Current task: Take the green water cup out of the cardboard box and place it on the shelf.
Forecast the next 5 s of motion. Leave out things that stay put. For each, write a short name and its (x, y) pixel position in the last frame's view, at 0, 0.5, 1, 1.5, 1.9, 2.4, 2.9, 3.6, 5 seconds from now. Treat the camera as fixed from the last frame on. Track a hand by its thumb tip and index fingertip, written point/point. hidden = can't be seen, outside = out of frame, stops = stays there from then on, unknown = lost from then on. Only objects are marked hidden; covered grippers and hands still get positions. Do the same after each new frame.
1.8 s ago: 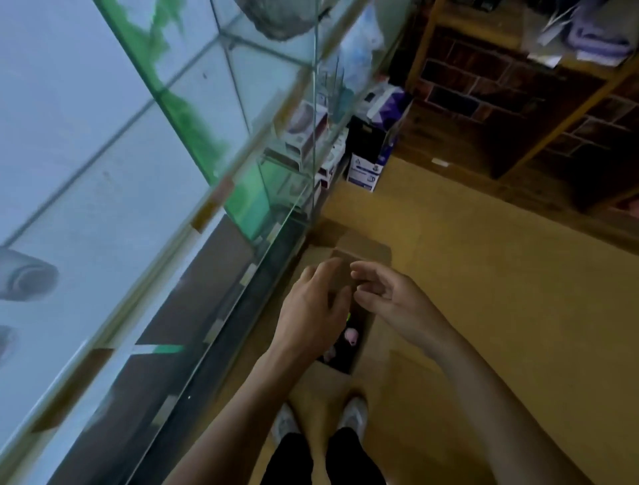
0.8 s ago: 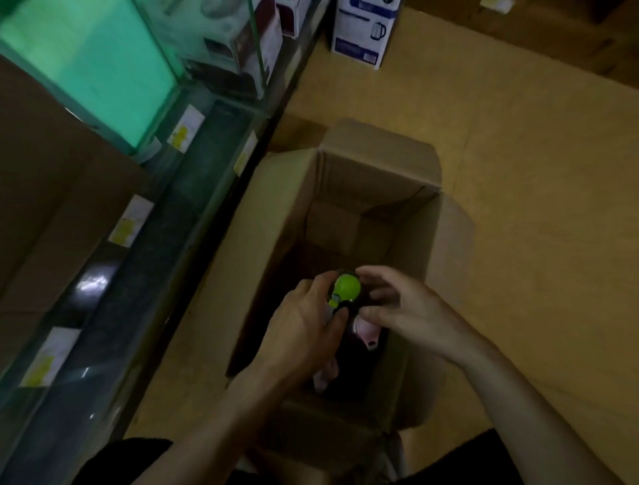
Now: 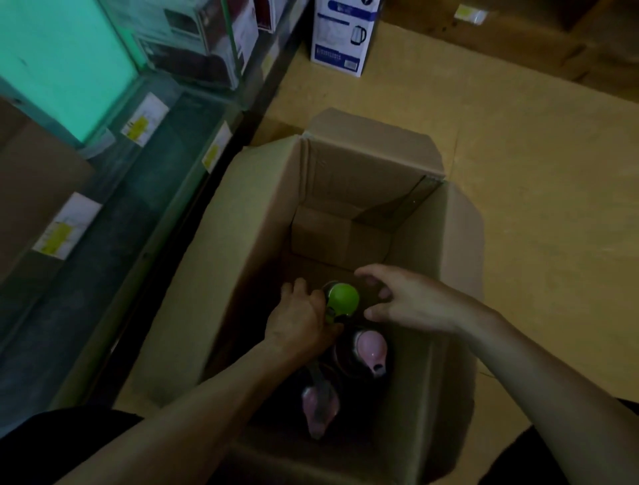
green water cup with steel lid: (341, 302) (344, 293) (347, 274) (340, 288) (345, 258) (330, 260) (343, 293) hidden hidden
left hand: (341, 324)/(318, 298) (329, 303)/(321, 301) (332, 254)/(332, 258) (300, 216)/(313, 221) (309, 238)/(326, 215) (346, 267)/(317, 218) (335, 276)/(317, 253) unknown
right hand: (362, 312)/(352, 265) (359, 310)/(349, 260) (350, 292)/(349, 240) (341, 252)/(326, 230) (354, 216)/(334, 205) (343, 232)/(326, 221) (356, 258)/(332, 254) unknown

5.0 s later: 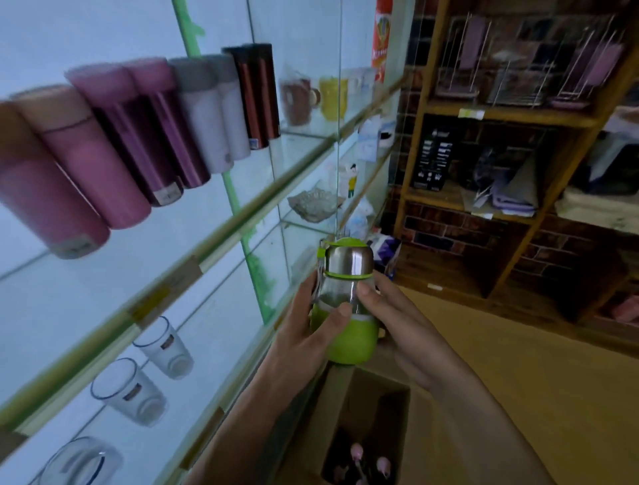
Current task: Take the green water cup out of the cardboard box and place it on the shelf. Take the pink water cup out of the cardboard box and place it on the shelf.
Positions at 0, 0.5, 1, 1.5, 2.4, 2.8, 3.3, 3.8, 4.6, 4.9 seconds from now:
green water cup with steel lid: (346, 301) (306, 239) (264, 189) (172, 192) outside outside outside outside outside outside
left hand: (351, 305)/(338, 267) (316, 253)/(290, 201) (281, 200)/(243, 152) (205, 196)/(136, 146) outside outside outside outside outside outside
right hand: (356, 281)/(356, 260) (322, 221)/(322, 205) (276, 164)/(248, 150) (180, 154)/(137, 148) outside outside outside outside outside outside

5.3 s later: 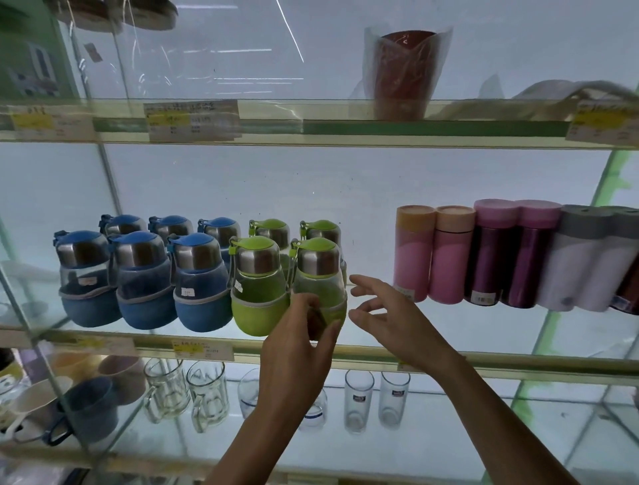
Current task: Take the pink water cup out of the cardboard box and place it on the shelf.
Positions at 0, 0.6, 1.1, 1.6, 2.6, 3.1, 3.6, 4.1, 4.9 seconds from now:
left hand: (339, 322)/(324, 311) (414, 327)/(407, 295) (511, 384)/(519, 344) outside/(598, 483) outside outside outside outside outside
right hand: (352, 310)/(348, 275) (425, 330)/(420, 294) (526, 392)/(530, 355) outside outside outside outside outside outside

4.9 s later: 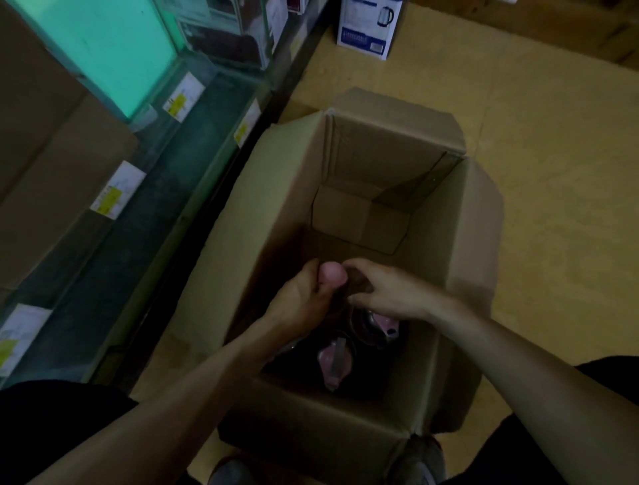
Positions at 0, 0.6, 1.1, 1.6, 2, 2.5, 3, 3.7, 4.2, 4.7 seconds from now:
pink water cup with steel lid: (330, 282) (336, 266) (350, 254) (353, 259) (341, 251) (341, 248) (405, 306) hidden hidden hidden
left hand: (336, 275)/(322, 264) (309, 236)/(317, 200) (316, 220)/(333, 209) (365, 269)/(346, 223) (352, 249)/(337, 226) (356, 245)/(331, 225) (438, 299)/(377, 244) unknown
right hand: (346, 298)/(340, 259) (332, 272)/(337, 231) (350, 230)/(342, 209) (371, 205)/(344, 209) (359, 225)/(337, 226) (355, 220)/(333, 227) (434, 248)/(369, 273) unknown

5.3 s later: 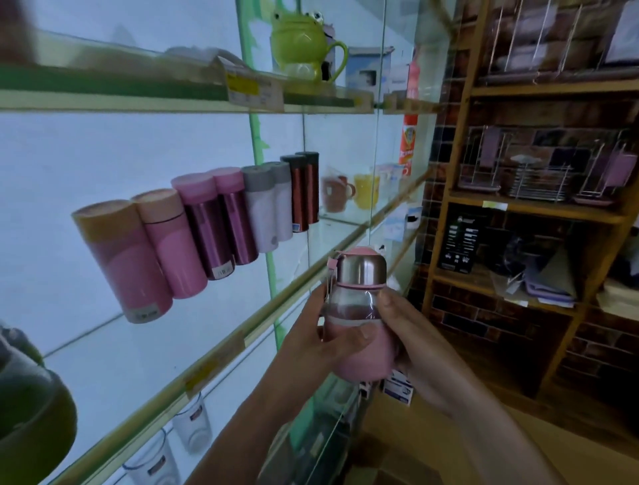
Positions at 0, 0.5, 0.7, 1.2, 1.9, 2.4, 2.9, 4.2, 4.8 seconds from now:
pink water cup with steel lid: (358, 314) (309, 261) (284, 256) (189, 274) (130, 310) (128, 307) (112, 302) (76, 297) (72, 302)
left hand: (373, 330)/(354, 281) (323, 279)/(295, 236) (299, 274)/(267, 235) (214, 285)/(168, 247) (150, 325)/(107, 280) (139, 326)/(86, 278) (131, 329)/(30, 298) (132, 334)/(46, 304) (146, 321)/(96, 292)
right hand: (378, 295)/(353, 282) (322, 243)/(296, 236) (294, 240)/(268, 232) (197, 250)/(167, 256) (134, 292)/(104, 274) (136, 313)/(127, 280) (138, 326)/(129, 291) (142, 329)/(107, 301) (150, 313)/(119, 299)

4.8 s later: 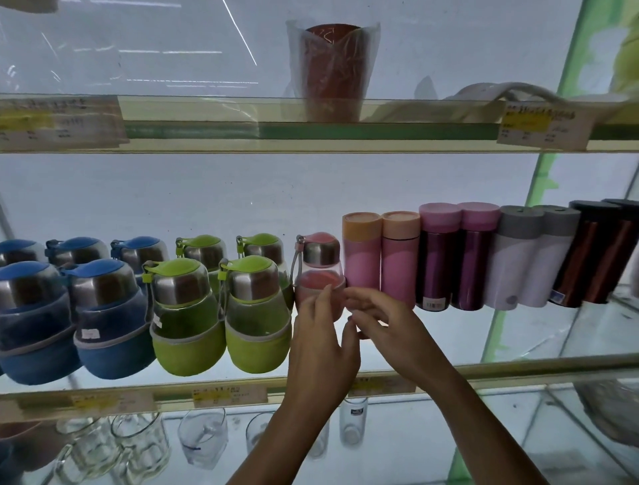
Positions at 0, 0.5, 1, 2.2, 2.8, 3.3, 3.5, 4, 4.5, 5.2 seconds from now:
left hand: (350, 316)/(333, 278) (417, 329)/(422, 297) (522, 425)/(543, 390) outside outside outside outside outside outside outside
right hand: (356, 312)/(341, 290) (432, 333)/(414, 307) (537, 437)/(526, 403) outside outside outside outside outside outside outside

